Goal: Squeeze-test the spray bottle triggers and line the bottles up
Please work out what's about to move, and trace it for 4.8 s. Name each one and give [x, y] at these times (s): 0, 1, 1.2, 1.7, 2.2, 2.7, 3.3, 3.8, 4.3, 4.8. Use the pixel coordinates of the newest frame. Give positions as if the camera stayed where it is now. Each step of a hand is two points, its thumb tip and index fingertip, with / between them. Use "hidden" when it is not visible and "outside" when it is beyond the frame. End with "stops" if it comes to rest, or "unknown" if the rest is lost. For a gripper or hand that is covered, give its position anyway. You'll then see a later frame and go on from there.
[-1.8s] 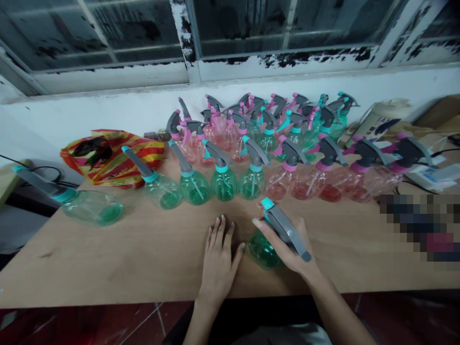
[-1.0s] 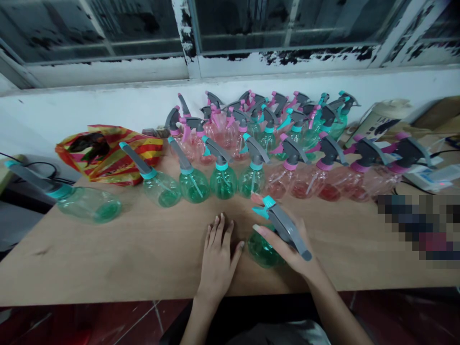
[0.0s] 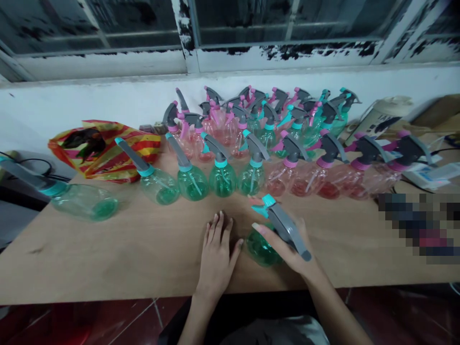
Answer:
green spray bottle: [270, 238] [263, 231] [263, 232] [268, 237] [211, 242] [131, 234] [121, 202] [118, 198] [116, 191] [116, 191]
green spray bottle: [156, 182] [156, 182] [156, 182] [156, 182] [156, 182] [156, 182] [156, 182] [157, 188] [158, 214] [216, 244]
left hand: [238, 240]/[233, 219] [237, 239]/[234, 219] [237, 239]/[233, 220] [240, 246]/[237, 224] [224, 266]/[211, 237] [135, 246]/[112, 228] [121, 212]/[108, 197] [118, 207]/[101, 189] [143, 253]/[133, 233] [219, 270]/[202, 236]
right hand: [256, 227]/[252, 204] [248, 219]/[246, 201] [249, 218]/[250, 217] [251, 233]/[251, 214] [188, 263]/[199, 205] [187, 261]/[190, 230] [153, 199]/[164, 180] [141, 189]/[159, 172] [138, 216]/[162, 201] [200, 269]/[221, 242]

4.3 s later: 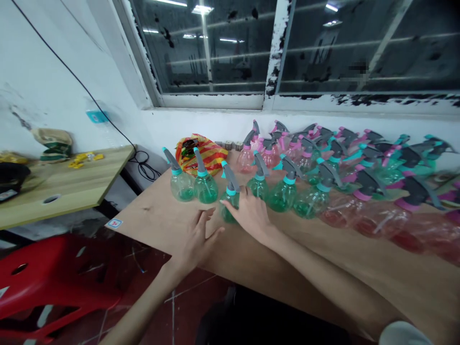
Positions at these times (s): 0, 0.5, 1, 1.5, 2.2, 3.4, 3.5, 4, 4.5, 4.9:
green spray bottle: [231, 202] [279, 241] [353, 258] [364, 254] [364, 252] [360, 248] stops
left hand: [221, 227]/[217, 210] [281, 265]/[267, 230] [361, 296]/[337, 242] [304, 257]/[302, 230] unknown
right hand: [225, 198]/[237, 193] [276, 250]/[289, 238] [348, 236]/[343, 217] [359, 241]/[354, 220] [355, 236]/[352, 226] [350, 231]/[344, 216] [348, 228]/[342, 216] [347, 223]/[343, 222] [349, 230]/[345, 213] [347, 230]/[344, 219]

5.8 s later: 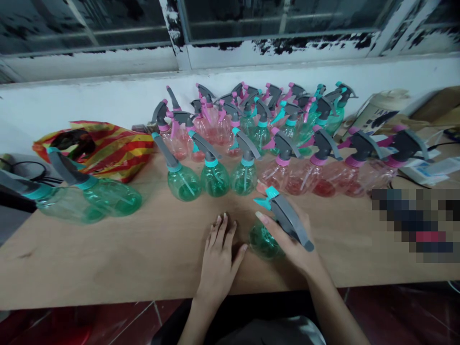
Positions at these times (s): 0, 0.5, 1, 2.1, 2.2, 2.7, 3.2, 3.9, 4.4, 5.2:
green spray bottle: [272, 231] [271, 231] [271, 230] [269, 231] [269, 232] [270, 233] [249, 241] [150, 213] [147, 193] [143, 186]
green spray bottle: [181, 177] [181, 177] [181, 177] [181, 177] [181, 177] [181, 177] [181, 177] [181, 177] [181, 183] [205, 227]
left hand: [242, 244]/[236, 221] [243, 245]/[235, 221] [242, 245]/[236, 221] [242, 245]/[236, 222] [242, 244]/[237, 222] [242, 244]/[237, 221] [253, 274]/[233, 235] [156, 227]/[135, 211] [154, 207]/[137, 197] [203, 262]/[178, 220]
right hand: [259, 216]/[258, 196] [261, 218]/[256, 198] [261, 218]/[255, 202] [254, 223]/[253, 192] [256, 223]/[252, 194] [257, 219]/[256, 218] [227, 243]/[236, 212] [178, 212]/[188, 196] [169, 192]/[186, 173] [197, 241]/[214, 218]

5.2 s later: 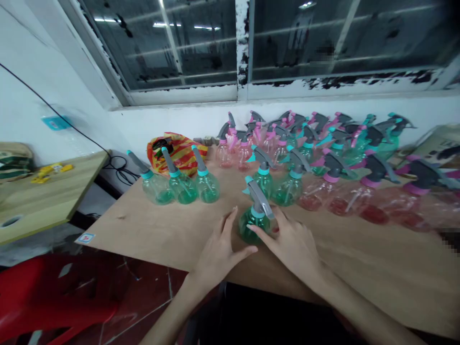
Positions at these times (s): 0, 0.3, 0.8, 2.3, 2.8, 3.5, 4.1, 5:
green spray bottle: [255, 218] [284, 241] [331, 261] [332, 240] [320, 236] stops
left hand: [253, 246]/[236, 207] [289, 266]/[275, 224] [333, 288]/[314, 240] [278, 239]/[270, 217] stops
right hand: [252, 225]/[265, 212] [286, 253]/[297, 238] [326, 240]/[322, 218] [318, 229]/[317, 204] [311, 219]/[306, 209] [308, 223]/[312, 197] [310, 221]/[305, 206] [309, 225]/[311, 203]

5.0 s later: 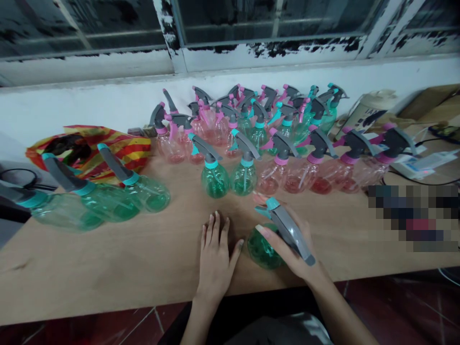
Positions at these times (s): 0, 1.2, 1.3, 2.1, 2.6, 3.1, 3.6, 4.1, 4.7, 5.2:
green spray bottle: [271, 239] [270, 238] [270, 238] [270, 239] [268, 239] [271, 241] [271, 242] [199, 222] [178, 186] [178, 182]
right hand: [260, 229]/[260, 203] [260, 228]/[257, 206] [260, 227]/[258, 204] [261, 225]/[256, 212] [257, 230]/[253, 212] [250, 254]/[261, 199] [270, 263]/[283, 230] [200, 234]/[209, 208] [178, 195]/[191, 177] [216, 186]/[224, 177]

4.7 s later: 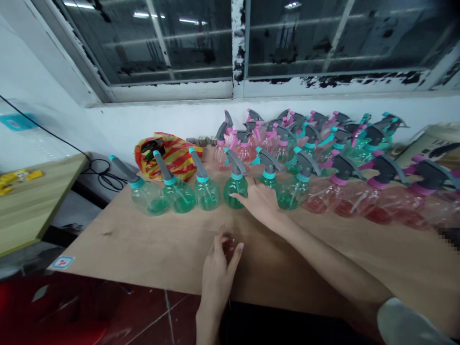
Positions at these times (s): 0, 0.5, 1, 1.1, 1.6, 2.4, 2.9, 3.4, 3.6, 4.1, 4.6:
green spray bottle: [268, 182] [268, 182] [264, 183] [263, 182] [262, 182] [319, 241] [370, 258] [355, 248] [355, 246] [351, 240] [351, 241]
left hand: [237, 244]/[227, 228] [247, 239]/[240, 225] [252, 244]/[244, 228] [255, 246]/[246, 229] [262, 252]/[252, 233] [318, 266]/[297, 231] [329, 280]/[307, 230] [286, 251]/[278, 226] stops
right hand: [235, 194]/[245, 180] [275, 190]/[280, 184] [259, 183]/[272, 174] [258, 183]/[271, 174] [257, 181]/[269, 175] [318, 251]/[321, 225] [350, 235]/[335, 217] [344, 235]/[332, 215] [344, 234]/[332, 214] [333, 230]/[330, 217] [333, 231]/[331, 205]

